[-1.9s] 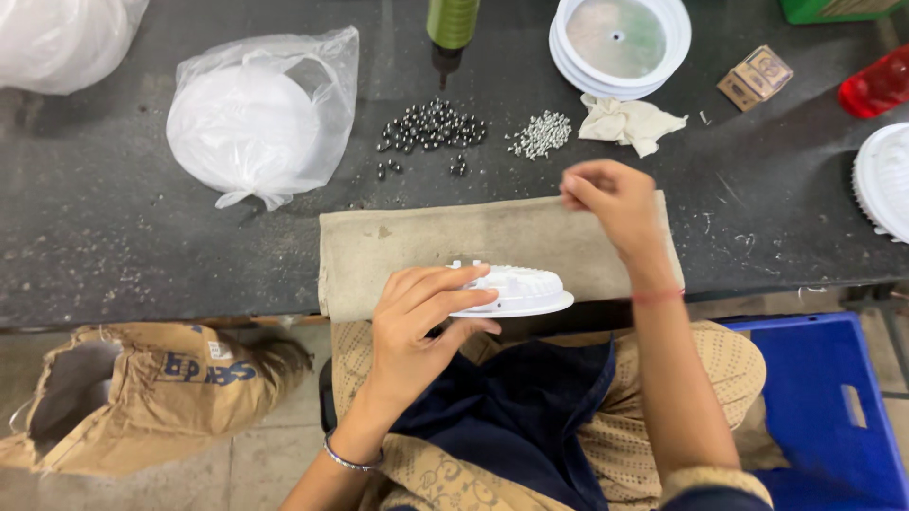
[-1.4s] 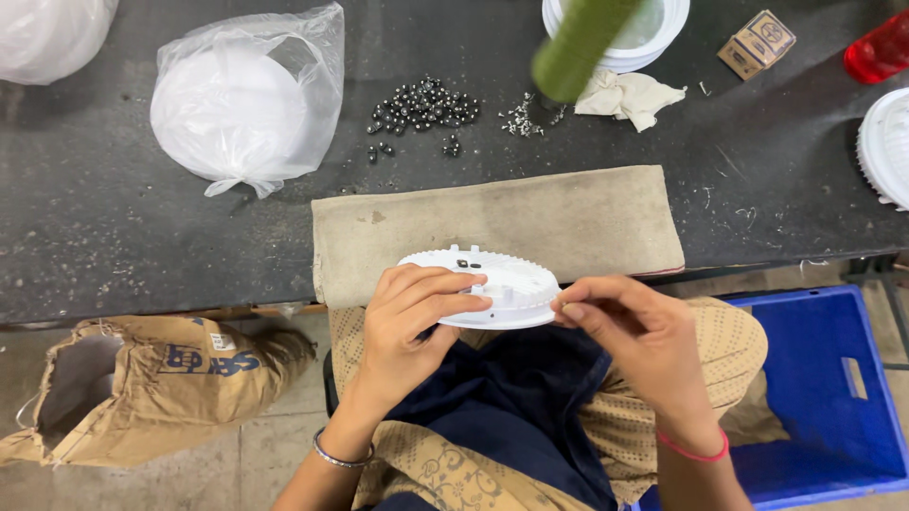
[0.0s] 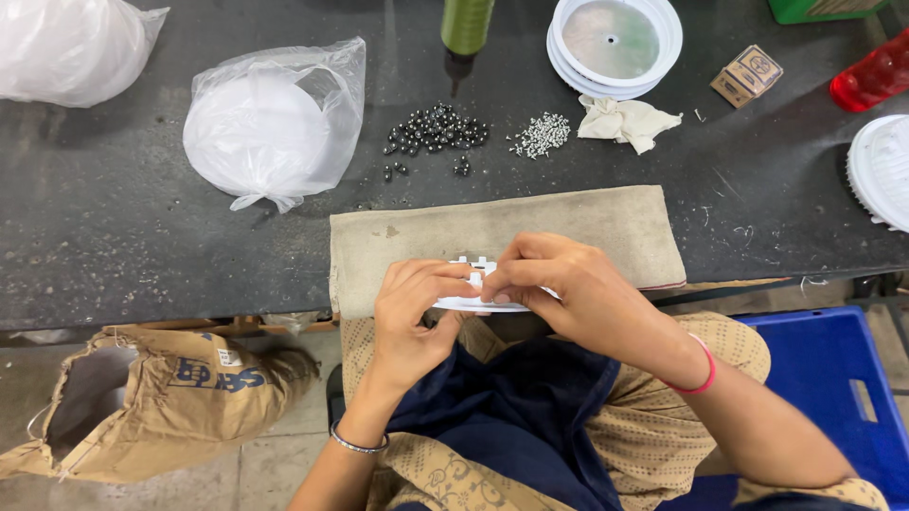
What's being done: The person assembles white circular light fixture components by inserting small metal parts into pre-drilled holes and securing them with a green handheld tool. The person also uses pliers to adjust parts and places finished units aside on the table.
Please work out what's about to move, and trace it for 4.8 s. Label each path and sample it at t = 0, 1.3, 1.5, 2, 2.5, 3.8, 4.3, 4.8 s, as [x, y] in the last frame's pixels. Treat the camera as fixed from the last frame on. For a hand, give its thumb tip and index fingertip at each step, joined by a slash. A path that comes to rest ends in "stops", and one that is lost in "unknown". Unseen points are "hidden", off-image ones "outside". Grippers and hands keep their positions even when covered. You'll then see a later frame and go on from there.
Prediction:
white round light fixture with diffuser: [480, 288] [494, 277] [494, 277] [492, 275] [492, 276] [492, 274] [468, 264] [558, 272]
green electric screwdriver: [467, 28] [758, 190] [760, 209] [761, 199] [764, 198] [819, 84] [669, 30] [502, 26]
left hand: [462, 306]/[469, 291] [461, 297]/[483, 273] [467, 296]/[484, 274] [468, 297]/[486, 271] [469, 299]/[489, 272] [477, 288]/[476, 244] [422, 259]/[411, 229] [489, 266]/[497, 248]
right hand: [509, 299]/[490, 292] [797, 161]/[743, 152] [769, 201]/[714, 194] [705, 192]/[682, 183] [673, 191]/[670, 184] [680, 93]/[693, 110] [604, 124]/[630, 76] [605, 299]/[600, 274]

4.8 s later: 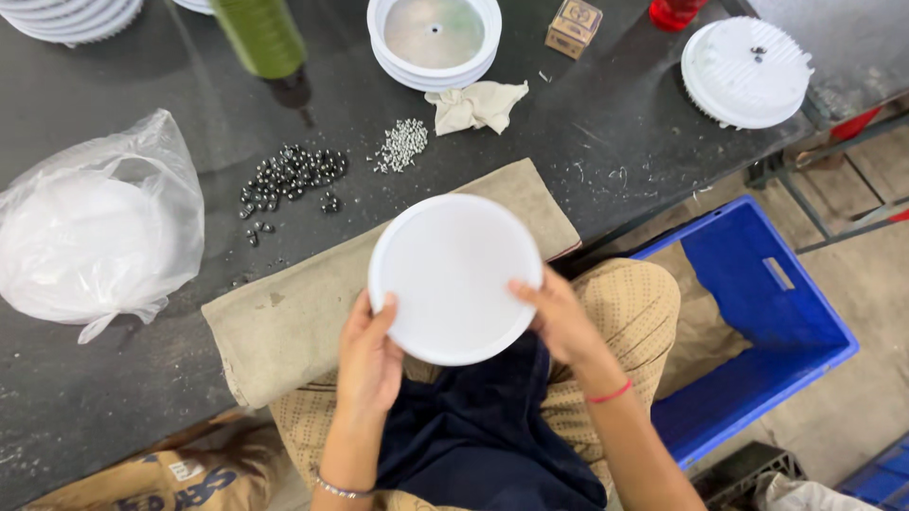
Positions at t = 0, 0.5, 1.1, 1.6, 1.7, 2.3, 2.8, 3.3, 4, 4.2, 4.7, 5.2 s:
white round light fixture with diffuser: [456, 278] [637, 121] stops
white ribbed housing with metal plate: [435, 24] [435, 24] [435, 24] [435, 24] [435, 24] [438, 27] [534, 63] [469, 271] [399, 283] [377, 288] [394, 285] [405, 272]
left hand: [388, 297]/[394, 273] [438, 509]/[460, 506] [420, 398]/[432, 363] [381, 254]/[380, 248] [382, 251]/[380, 246] [382, 243]/[381, 243] [292, 265]/[280, 249] [232, 297]/[224, 293] [225, 288]/[216, 288] [225, 288]/[217, 289] [434, 302]/[373, 263] [427, 291]/[370, 251]
right hand: [513, 285]/[506, 260] [663, 146]/[659, 137] [679, 167]/[699, 156] [657, 151]/[658, 139] [603, 135]/[603, 120] [453, 62]/[452, 53] [599, 67]/[600, 56] [550, 256]/[530, 254] [469, 257]/[460, 246] [476, 433]/[452, 432] unknown

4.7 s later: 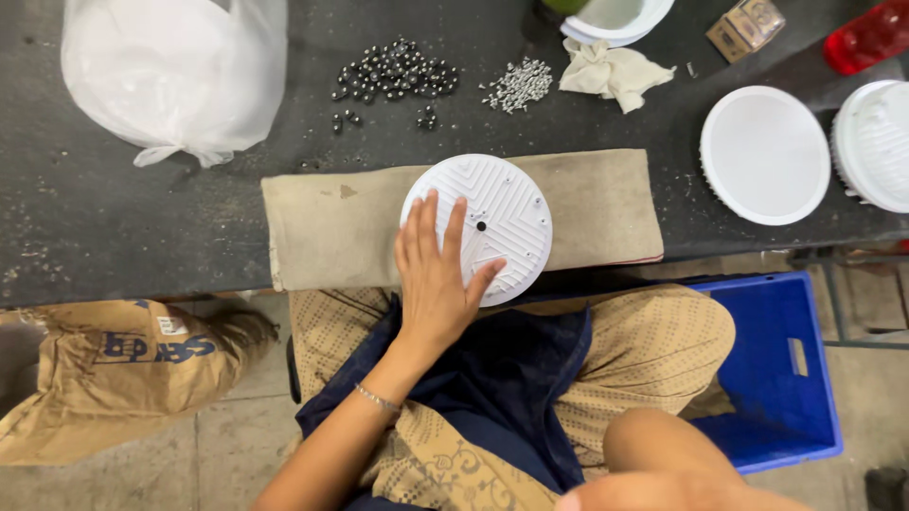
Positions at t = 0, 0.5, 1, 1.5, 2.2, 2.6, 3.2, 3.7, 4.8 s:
green electric screwdriver: [557, 7] [557, 7] [557, 7] [557, 7] [557, 7] [654, 36] [613, 98] [620, 78] [716, 87]
small black metal clip: hidden hidden hidden hidden [405, 151] [411, 178] [409, 183] [409, 185] [413, 192]
left hand: [499, 261]/[456, 198] [492, 247]/[455, 185] [495, 244]/[455, 176] [389, 119]/[387, 104] [401, 155]/[398, 147] [411, 185]/[411, 179] [405, 186]/[409, 179] [404, 188]/[407, 184] [409, 196]/[420, 182]

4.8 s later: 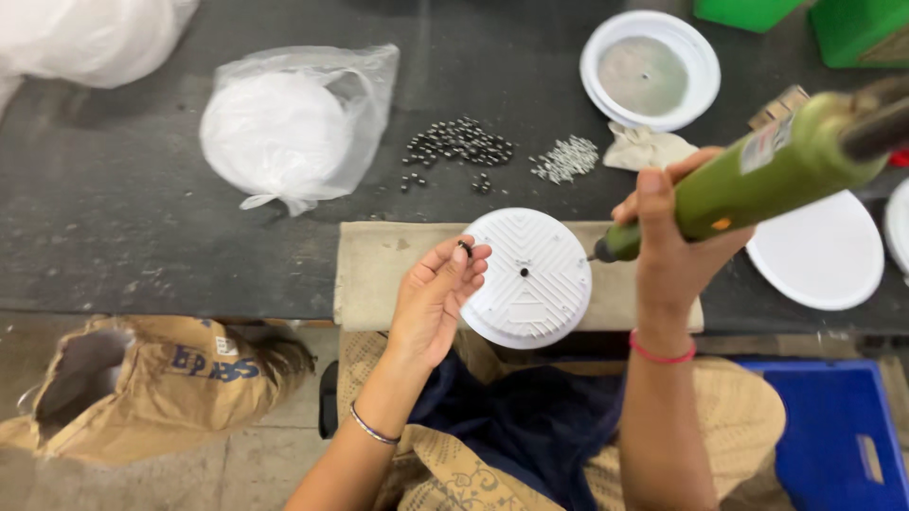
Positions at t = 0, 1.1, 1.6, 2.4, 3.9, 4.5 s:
green electric screwdriver: [746, 182] [811, 225] [781, 192] [698, 194] [672, 199] [661, 206]
small black metal clip: [464, 248] [526, 262] stops
left hand: [461, 252]/[471, 241] [491, 277]/[521, 258] [480, 294]/[523, 261] [499, 295]/[524, 258] stops
right hand: [652, 168]/[676, 174] [740, 214]/[737, 247] [699, 191]/[699, 219] [608, 185]/[616, 194] [581, 188]/[593, 193] [575, 194]/[588, 196]

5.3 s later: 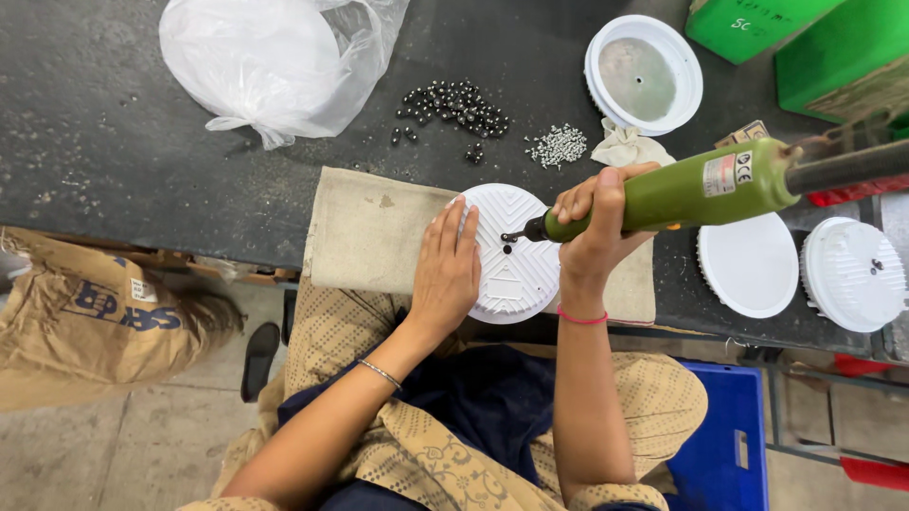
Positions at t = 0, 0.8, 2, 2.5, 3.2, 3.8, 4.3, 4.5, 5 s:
green electric screwdriver: [679, 193] [648, 176] [876, 96] stops
white ribbed housing with metal plate: [500, 253] [501, 251] [487, 259] [494, 249] [503, 248] [515, 241] [502, 246] stops
left hand: [475, 250]/[470, 207] [475, 252]/[470, 202] [448, 297]/[455, 287] [430, 312]/[452, 297] [407, 245]/[407, 205] [385, 222]/[377, 178] [332, 187]/[317, 173] [308, 179]/[298, 177] [332, 177]/[331, 163]
right hand: [607, 171]/[612, 182] [595, 177]/[601, 184] [579, 226]/[564, 221] [604, 230]/[575, 226] [564, 238]/[569, 229] [572, 238]/[581, 233] [561, 264]/[574, 251] [566, 276]/[578, 263] [604, 233]/[618, 215]

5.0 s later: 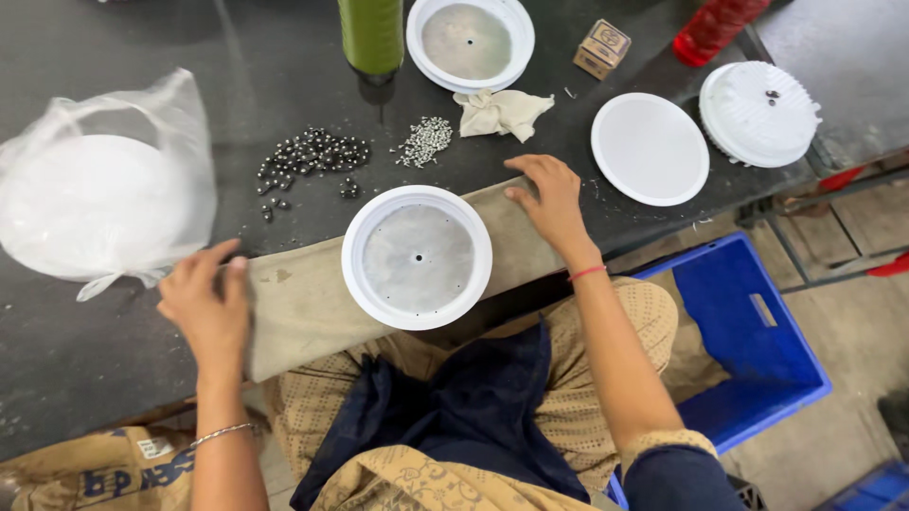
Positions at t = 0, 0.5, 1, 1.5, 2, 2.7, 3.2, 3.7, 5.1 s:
white ribbed housing with metal plate: [418, 257] [418, 257] [425, 253] [422, 235] [418, 268] [408, 260] stops
left hand: [241, 271]/[233, 260] [259, 249]/[252, 249] [346, 246]/[340, 236] [341, 260]/[344, 247] [354, 258]/[363, 226] [339, 236]/[340, 212] [339, 237]/[343, 218] stops
right hand: [511, 192]/[513, 170] [500, 185]/[501, 174] [449, 209]/[459, 193] [469, 197]/[473, 195] [465, 219]/[467, 214] [502, 191]/[501, 195] stops

